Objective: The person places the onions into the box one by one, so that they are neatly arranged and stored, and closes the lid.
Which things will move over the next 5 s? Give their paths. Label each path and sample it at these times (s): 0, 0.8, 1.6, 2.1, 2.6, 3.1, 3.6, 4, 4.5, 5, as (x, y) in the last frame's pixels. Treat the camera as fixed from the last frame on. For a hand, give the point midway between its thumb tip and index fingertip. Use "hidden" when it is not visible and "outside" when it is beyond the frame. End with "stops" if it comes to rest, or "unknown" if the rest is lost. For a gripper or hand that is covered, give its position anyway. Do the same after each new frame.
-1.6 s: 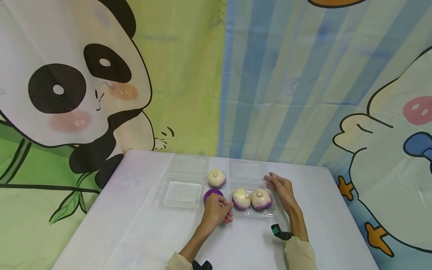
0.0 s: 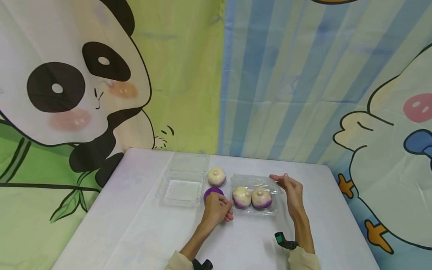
right hand: (278, 177) (276, 180) (275, 182) (275, 183) (284, 191) (278, 205) (273, 213) stops

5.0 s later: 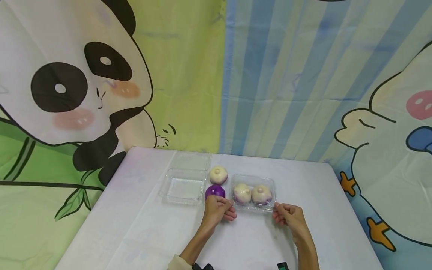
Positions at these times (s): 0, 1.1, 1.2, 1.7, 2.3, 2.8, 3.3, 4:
clear plastic clamshell box with two pale onions: (253, 194) (253, 193) (253, 193) (254, 193) (255, 194) (255, 193) (263, 196) (264, 196)
left hand: (231, 205) (232, 204) (232, 204) (232, 205) (233, 205) (233, 204) (250, 219) (237, 186)
right hand: (273, 210) (273, 210) (273, 210) (274, 210) (274, 210) (284, 209) (309, 206) (323, 208)

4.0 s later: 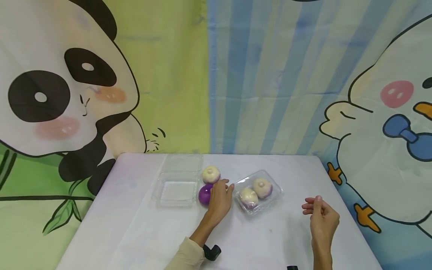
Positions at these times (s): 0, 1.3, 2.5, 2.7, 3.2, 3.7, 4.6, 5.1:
clear plastic clamshell box with two pale onions: (257, 192) (286, 197) stops
left hand: (230, 184) (231, 206) (150, 187) (151, 189) stops
right hand: (313, 198) (283, 194) (226, 196) (222, 196) (219, 197) (216, 197) (211, 197) (210, 196)

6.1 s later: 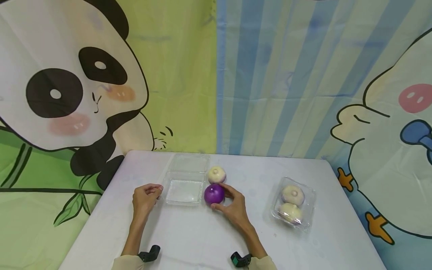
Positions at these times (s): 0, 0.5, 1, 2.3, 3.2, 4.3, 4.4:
purple onion: (215, 194) (216, 192) (214, 190) (208, 189) (203, 188) (199, 189) (199, 189)
right hand: (213, 196) (215, 193) (214, 191) (208, 190) (203, 189) (199, 190) (199, 190)

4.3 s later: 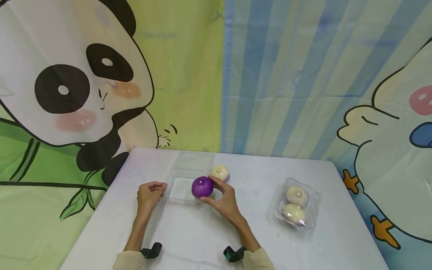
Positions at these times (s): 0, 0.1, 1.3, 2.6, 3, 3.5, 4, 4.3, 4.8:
purple onion: (203, 187) (202, 188) (198, 186) (192, 187) (190, 187) (187, 186) (186, 187) (184, 186) (180, 186)
right hand: (202, 188) (202, 188) (197, 187) (192, 188) (190, 188) (187, 186) (185, 187) (183, 186) (178, 186)

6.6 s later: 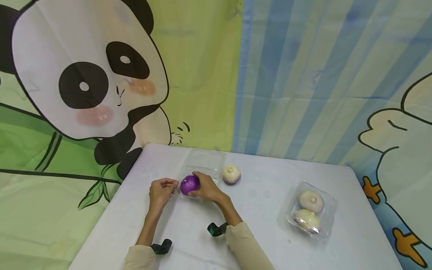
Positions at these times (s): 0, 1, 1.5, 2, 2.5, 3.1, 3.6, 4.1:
right hand: (188, 184) (188, 183) (191, 179) (197, 174) (208, 171) (225, 168) (231, 170) (233, 173)

